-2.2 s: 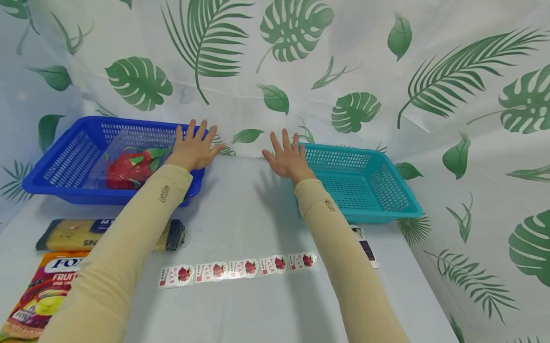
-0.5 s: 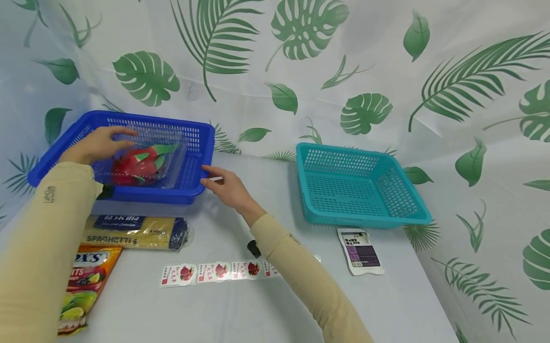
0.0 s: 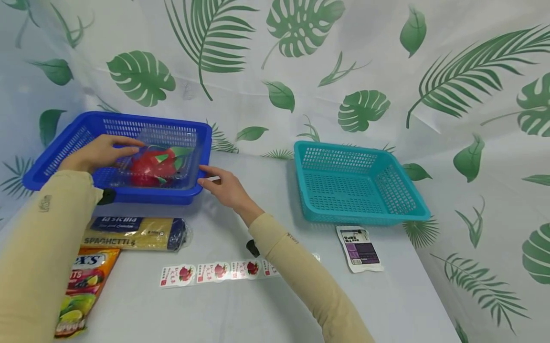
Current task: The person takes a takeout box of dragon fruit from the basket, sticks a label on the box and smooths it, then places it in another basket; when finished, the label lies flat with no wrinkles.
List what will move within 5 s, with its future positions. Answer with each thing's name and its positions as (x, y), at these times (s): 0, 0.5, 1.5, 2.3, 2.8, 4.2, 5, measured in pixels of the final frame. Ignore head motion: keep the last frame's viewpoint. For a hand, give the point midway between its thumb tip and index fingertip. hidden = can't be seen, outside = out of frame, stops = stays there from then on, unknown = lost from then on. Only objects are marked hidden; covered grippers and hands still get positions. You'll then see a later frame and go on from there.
clear plastic box of dragon fruit: (157, 162) (158, 162) (159, 163) (159, 163) (158, 159) (192, 139) (207, 147)
left hand: (151, 148) (153, 150) (155, 151) (154, 150) (152, 145) (183, 118) (198, 126)

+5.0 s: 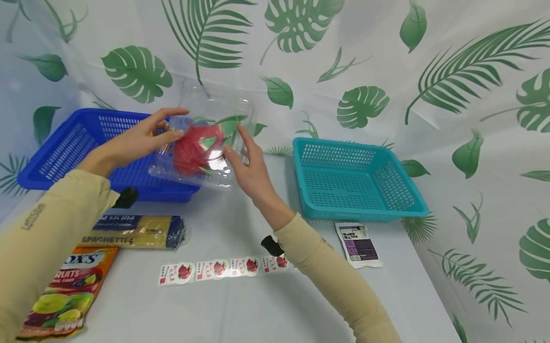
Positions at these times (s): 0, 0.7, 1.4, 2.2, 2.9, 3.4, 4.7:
clear plastic box of dragon fruit: (205, 145) (223, 161) (243, 182) (246, 199) (247, 198) (249, 198) (251, 193)
left hand: (195, 123) (219, 146) (240, 170) (245, 189) (245, 187) (244, 196) (244, 188)
right hand: (241, 136) (260, 152) (276, 172) (274, 190) (276, 189) (284, 192) (283, 191)

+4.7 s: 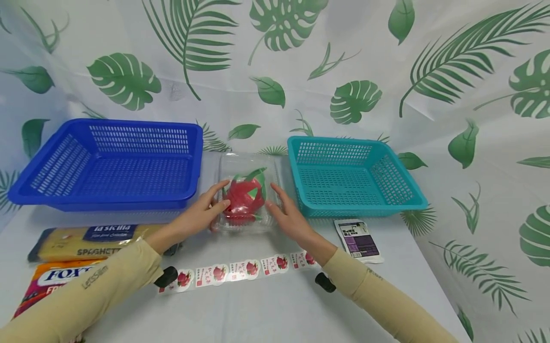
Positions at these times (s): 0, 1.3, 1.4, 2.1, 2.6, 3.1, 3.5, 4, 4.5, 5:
left hand: (239, 191) (236, 191) (230, 194) (253, 262) (297, 259) stops
right hand: (278, 191) (285, 192) (288, 196) (323, 242) (324, 255) stops

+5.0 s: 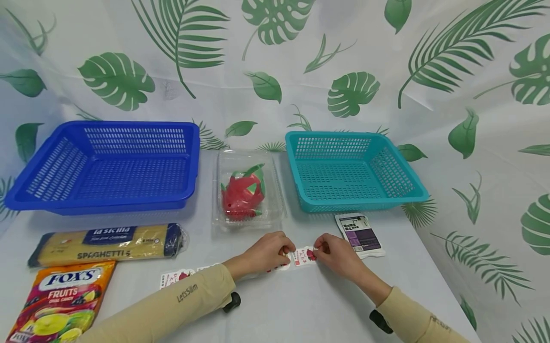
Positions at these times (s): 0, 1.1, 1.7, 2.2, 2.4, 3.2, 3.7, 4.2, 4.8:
white dragon fruit label sticker: (306, 255) (303, 256) (308, 252) (308, 250) (308, 249) (302, 223) (294, 200) (280, 192) (264, 181)
right hand: (324, 249) (318, 251) (323, 247) (322, 240) (319, 239) (315, 214) (304, 190) (293, 182) (277, 177)

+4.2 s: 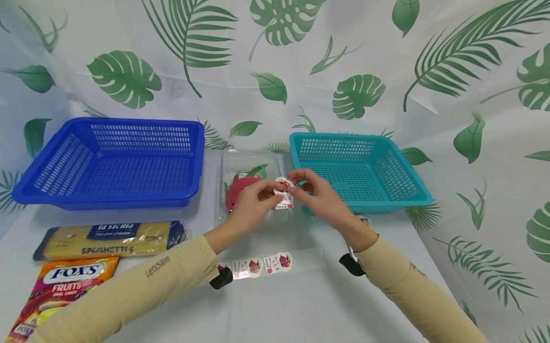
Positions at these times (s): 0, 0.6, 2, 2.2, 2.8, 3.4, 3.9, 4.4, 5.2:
white dragon fruit label sticker: (284, 192) (269, 181) (251, 176) stops
left hand: (293, 192) (278, 178) (260, 173) (260, 173) (259, 175) (259, 175) (257, 175) (258, 174) (258, 180)
right hand: (297, 182) (281, 177) (264, 174) stops

